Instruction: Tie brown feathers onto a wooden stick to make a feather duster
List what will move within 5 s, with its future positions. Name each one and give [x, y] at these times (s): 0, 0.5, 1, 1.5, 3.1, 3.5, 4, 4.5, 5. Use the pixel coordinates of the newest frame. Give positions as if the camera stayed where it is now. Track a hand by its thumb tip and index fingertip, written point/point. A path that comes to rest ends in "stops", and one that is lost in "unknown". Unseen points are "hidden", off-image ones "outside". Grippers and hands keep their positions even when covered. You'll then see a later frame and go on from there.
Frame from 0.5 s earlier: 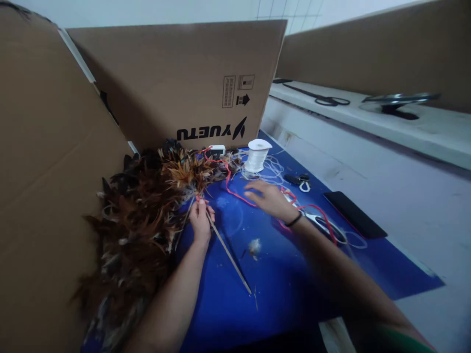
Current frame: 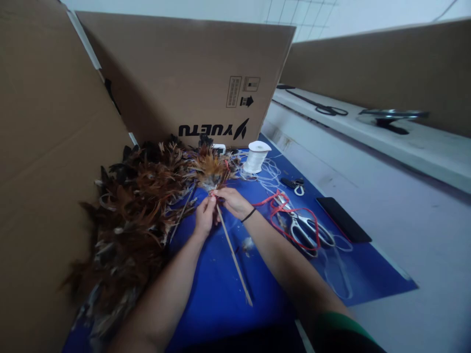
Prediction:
brown feather duster on wooden stick: [213, 183] [215, 186] [204, 182] [197, 182] [192, 182] [192, 182] [202, 180] [224, 192] [214, 190]
red ribbon: [278, 209] [278, 209] [278, 209] [283, 195] [277, 199] [239, 205] hidden [438, 302] [321, 241]
left hand: [214, 198]/[219, 204] [217, 199]/[221, 201] [208, 196]/[211, 194] [202, 194]/[205, 193] [197, 193]/[201, 191] [197, 193]/[201, 191] [204, 192]/[209, 193] [228, 203]/[232, 206] [218, 203]/[224, 206]
right hand: [213, 192]/[215, 198] [217, 196]/[217, 201] [241, 175]/[240, 172] [235, 170]/[236, 173] [213, 155]/[215, 153] [232, 112]/[232, 118] [296, 150]/[277, 153] [255, 231]/[252, 238] [259, 270]/[263, 275]

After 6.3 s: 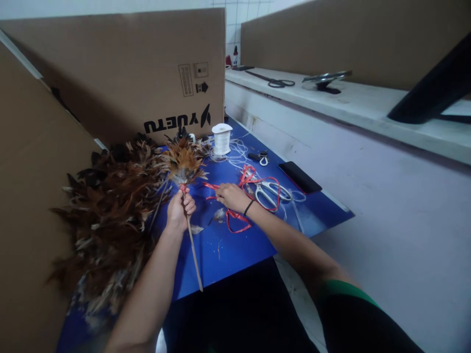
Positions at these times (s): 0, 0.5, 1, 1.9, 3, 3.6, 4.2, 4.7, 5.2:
brown feather duster on wooden stick: [183, 177] [181, 179] [182, 181] [185, 183] [154, 187] [161, 184] [177, 180] [188, 180] [191, 181]
red ribbon: [237, 201] [234, 196] [233, 195] [231, 195] [226, 189] [229, 191] [233, 189] [234, 189] [238, 186]
left hand: [184, 187]/[188, 192] [198, 194]/[189, 193] [201, 195]/[189, 195] [202, 199]/[192, 196] [177, 193]/[167, 196] [183, 192]/[173, 194] [177, 189]/[186, 191] [189, 192]/[192, 195] [191, 192]/[192, 197]
right hand: [218, 199]/[218, 199] [204, 198]/[207, 197] [201, 197]/[201, 195] [205, 199]/[206, 199] [260, 155]/[263, 162] [189, 202]/[186, 192] [195, 190]/[194, 193] [194, 190]/[189, 193] [195, 192]/[190, 194]

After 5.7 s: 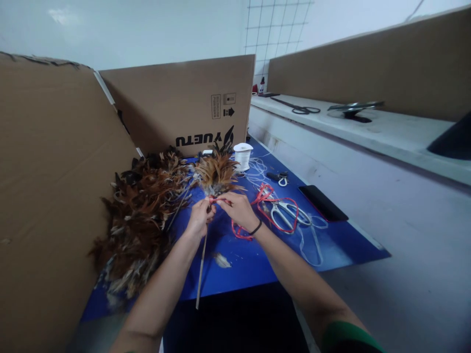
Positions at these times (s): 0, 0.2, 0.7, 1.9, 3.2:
brown feather duster on wooden stick: [213, 188] [216, 186] [255, 244] [235, 266] [198, 179]
red ribbon: [257, 200] [256, 201] [258, 199] [249, 211] [242, 178]
left hand: [212, 195]/[214, 207] [214, 195]/[215, 205] [233, 241]/[229, 255] [210, 260]/[205, 273] [186, 190]/[184, 203]
right hand: [219, 201]/[216, 200] [224, 202]/[224, 205] [234, 225]/[231, 226] [242, 188]/[235, 186] [233, 196]/[235, 200]

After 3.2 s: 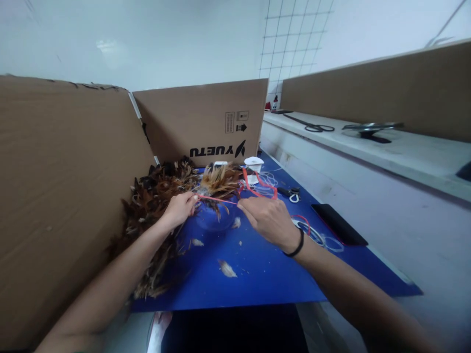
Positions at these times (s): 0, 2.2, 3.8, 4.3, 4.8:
brown feather duster on wooden stick: [210, 188] [242, 247] [217, 184] [221, 190] [229, 206]
red ribbon: [252, 190] [270, 206] [255, 209] [255, 212] [263, 219]
left hand: [198, 198]/[195, 209] [216, 240]/[204, 251] [204, 198]/[207, 203] [211, 201]/[211, 208] [222, 214]/[220, 221]

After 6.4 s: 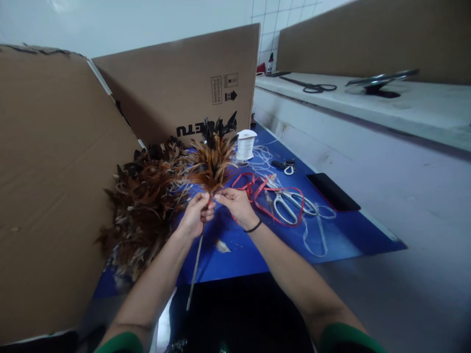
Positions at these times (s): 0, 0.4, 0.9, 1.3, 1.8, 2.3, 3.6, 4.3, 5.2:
brown feather duster on wooden stick: [210, 182] [212, 183] [217, 184] [214, 183] [212, 184] [215, 185] [223, 181] [225, 180] [233, 179]
left hand: [213, 194]/[208, 200] [212, 193]/[211, 203] [216, 192]/[215, 206] [216, 191]/[217, 200] [215, 197]/[213, 205] [215, 199]/[212, 200] [220, 195]/[220, 204] [221, 194]/[220, 204] [227, 201]/[223, 192]
right hand: [215, 196]/[216, 197] [218, 196]/[218, 199] [222, 194]/[223, 197] [217, 205]/[213, 203] [218, 205]/[214, 201] [217, 199]/[219, 201] [222, 197]/[227, 203] [223, 194]/[227, 200] [226, 192]/[232, 196]

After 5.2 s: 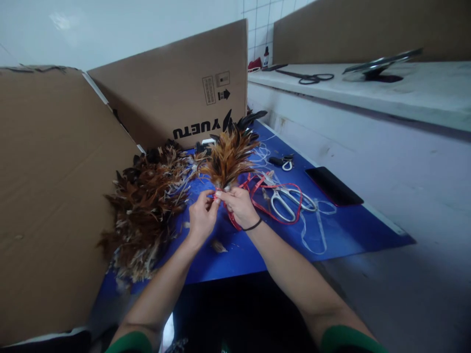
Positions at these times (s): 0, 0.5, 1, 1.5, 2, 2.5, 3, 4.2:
brown feather duster on wooden stick: [224, 179] [221, 177] [224, 176] [218, 179] [211, 182] [213, 180] [215, 181] [209, 177]
red ribbon: [255, 187] [258, 190] [256, 189] [249, 192] [241, 189] stops
left hand: [219, 201]/[216, 193] [220, 194]/[218, 202] [222, 193]/[219, 200] [216, 197]/[217, 201] [209, 196]/[212, 206] [214, 197]/[215, 207] [212, 197]/[215, 207] [208, 197]/[211, 205]
right hand: [216, 193]/[224, 196] [220, 192]/[220, 194] [219, 192]/[225, 198] [216, 197]/[219, 201] [212, 199]/[213, 199] [212, 198]/[215, 198] [212, 197]/[213, 200] [210, 197]/[213, 202]

